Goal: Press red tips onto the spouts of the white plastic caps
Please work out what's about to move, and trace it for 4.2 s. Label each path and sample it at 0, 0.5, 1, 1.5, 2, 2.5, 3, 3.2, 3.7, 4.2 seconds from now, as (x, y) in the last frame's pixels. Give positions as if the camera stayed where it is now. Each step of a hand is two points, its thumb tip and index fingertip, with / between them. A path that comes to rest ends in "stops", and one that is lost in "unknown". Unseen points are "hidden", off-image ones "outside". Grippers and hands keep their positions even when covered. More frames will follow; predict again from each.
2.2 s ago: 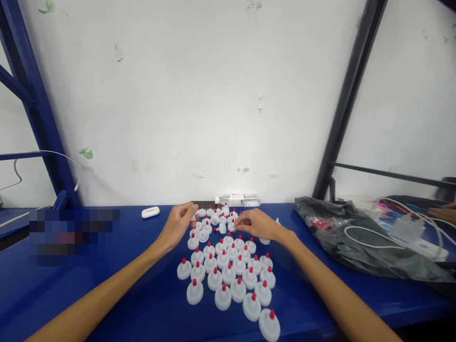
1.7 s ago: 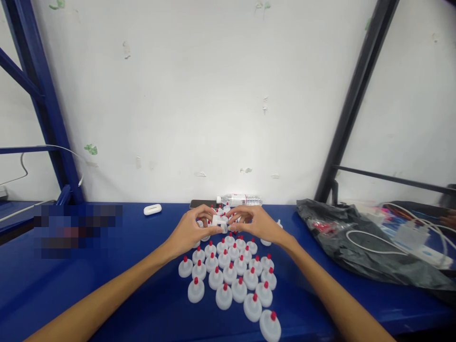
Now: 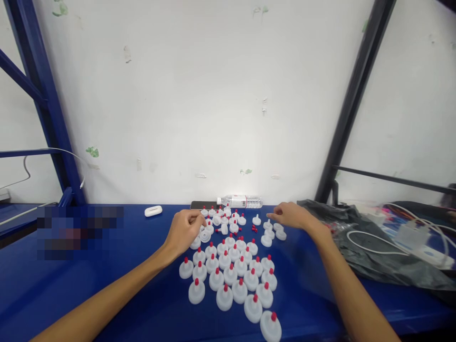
white plastic spout cap: (256, 220) (248, 230) (222, 229) (221, 227) stops
left hand: (202, 218)/(204, 231) (208, 223)/(211, 229) (223, 239)/(225, 224) (221, 232)/(225, 221) (222, 230)/(220, 236) (222, 231)/(222, 232) (218, 228)/(228, 218) (220, 229)/(228, 220) (224, 232)/(227, 223) (228, 224)/(222, 224)
right hand: (266, 217)/(277, 224) (248, 228)/(248, 229) (228, 231)/(226, 229) (228, 228)/(230, 230) (233, 223)/(225, 227) (234, 221)/(226, 224) (226, 227)/(230, 228) (228, 226)/(231, 228) (232, 226)/(230, 229) (240, 221)/(229, 225)

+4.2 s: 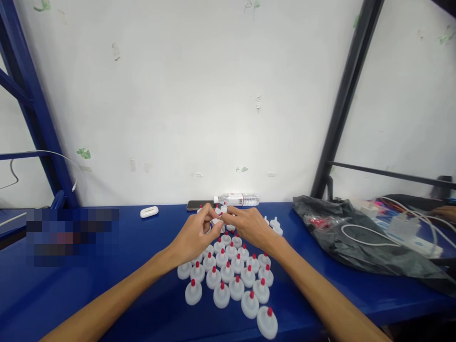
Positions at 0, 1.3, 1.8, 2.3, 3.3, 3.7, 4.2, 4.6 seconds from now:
white plastic spout cap: (215, 223) (204, 220) hidden hidden hidden hidden hidden hidden
white plastic spout cap: hidden hidden hidden (244, 217) (227, 221) (220, 223) (216, 226) (217, 227)
left hand: (224, 223)/(217, 223) (212, 218)/(214, 211) (217, 231)/(217, 210) (210, 220)/(216, 212) (207, 224)/(216, 216) (220, 234)/(221, 217) (216, 228)/(223, 218) (218, 233)/(222, 220)
right hand: (236, 218)/(225, 223) (230, 226)/(226, 223) (225, 222)/(223, 221) (249, 211)/(259, 217) (234, 238)/(233, 235) (229, 222)/(228, 221) (222, 229)/(220, 228) (222, 229)/(220, 231)

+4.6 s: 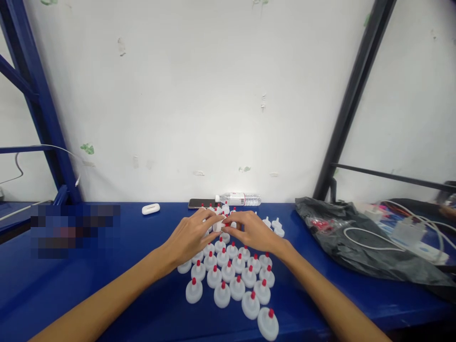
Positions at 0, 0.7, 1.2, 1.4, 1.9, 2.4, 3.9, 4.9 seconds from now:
white cap with red tip: (244, 253) (244, 253) (244, 253) (244, 253) (244, 253) (244, 253) (244, 252) (231, 222)
left hand: (219, 232)/(224, 219) (205, 211)/(200, 232) (210, 218)/(210, 222) (210, 222)/(212, 224) (211, 221)/(212, 223) (223, 236)/(222, 224) (212, 226)/(218, 226) (222, 239)/(223, 223)
right hand: (223, 229)/(222, 230) (244, 210)/(240, 211) (243, 228)/(238, 224) (235, 230)/(232, 230) (241, 229)/(240, 229) (225, 225)/(225, 233) (248, 249)/(248, 246) (238, 220)/(237, 220)

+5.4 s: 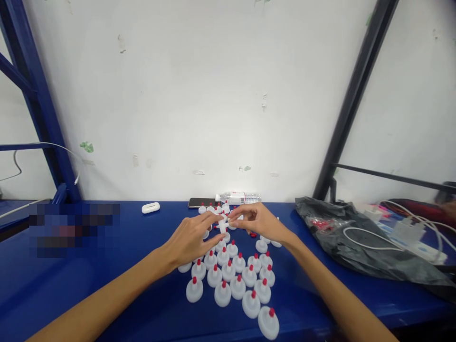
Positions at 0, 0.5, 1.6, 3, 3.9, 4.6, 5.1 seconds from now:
white plastic spout cap: hidden hidden (265, 236) (265, 236) (240, 265) (226, 250) (217, 241)
left hand: (222, 234)/(225, 218) (222, 236)/(225, 224) (222, 227)/(217, 219) (214, 226)/(218, 229) (251, 274)/(255, 252) (246, 294)/(232, 319) (224, 245)/(219, 236)
right hand: (231, 224)/(228, 222) (227, 230)/(224, 233) (242, 217)/(241, 221) (266, 241)/(283, 248) (255, 252)/(272, 278) (285, 240)/(290, 267) (251, 229)/(258, 235)

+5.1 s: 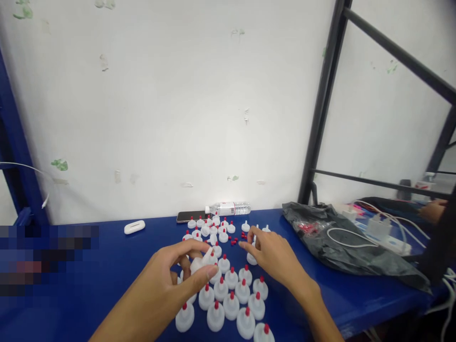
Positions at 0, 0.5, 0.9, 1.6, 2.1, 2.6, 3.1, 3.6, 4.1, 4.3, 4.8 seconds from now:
white plastic spout cap: (207, 259) (230, 273) hidden hidden hidden hidden hidden hidden hidden hidden hidden
white plastic spout cap: (252, 257) (252, 257) (253, 257) (241, 265) (222, 268) (201, 328) (206, 272) (227, 288) hidden hidden hidden
left hand: (215, 263)/(209, 253) (234, 282)/(225, 241) (216, 255)/(217, 262) (213, 261)/(211, 260) (228, 274)/(230, 255) (232, 283)/outside (225, 274)/(218, 278) (249, 306)/(238, 258) (233, 270)/(233, 275) (233, 272)/(233, 278) (241, 284)/(230, 251)
right hand: (242, 242)/(249, 247) (240, 259)/(240, 265) (261, 260)/(258, 265) (242, 258)/(242, 262) (233, 263)/(232, 271) (271, 241)/(280, 276) (243, 246)/(249, 256) (231, 279)/(226, 274) (274, 261)/(273, 265) (264, 256)/(264, 261) (254, 261)/(253, 263)

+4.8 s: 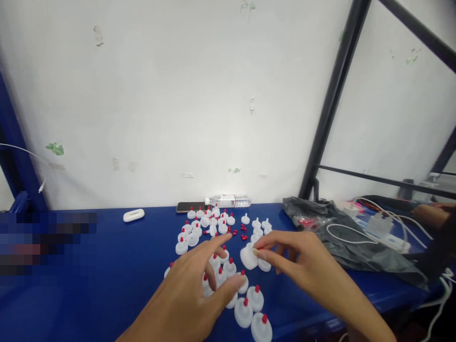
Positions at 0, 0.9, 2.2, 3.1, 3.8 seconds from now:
white plastic spout cap: (249, 256) (218, 294) (222, 256) hidden hidden
white plastic spout cap: hidden hidden (249, 270) (225, 260) (231, 282)
left hand: (242, 275)/(231, 242) (240, 269)/(225, 322) (229, 259)/(231, 252) (238, 268)/(233, 263) (253, 294)/(233, 312)
right hand: (255, 253)/(254, 255) (249, 254)/(266, 282) (253, 262)/(249, 264) (236, 261)/(238, 269) (230, 265)/(259, 289)

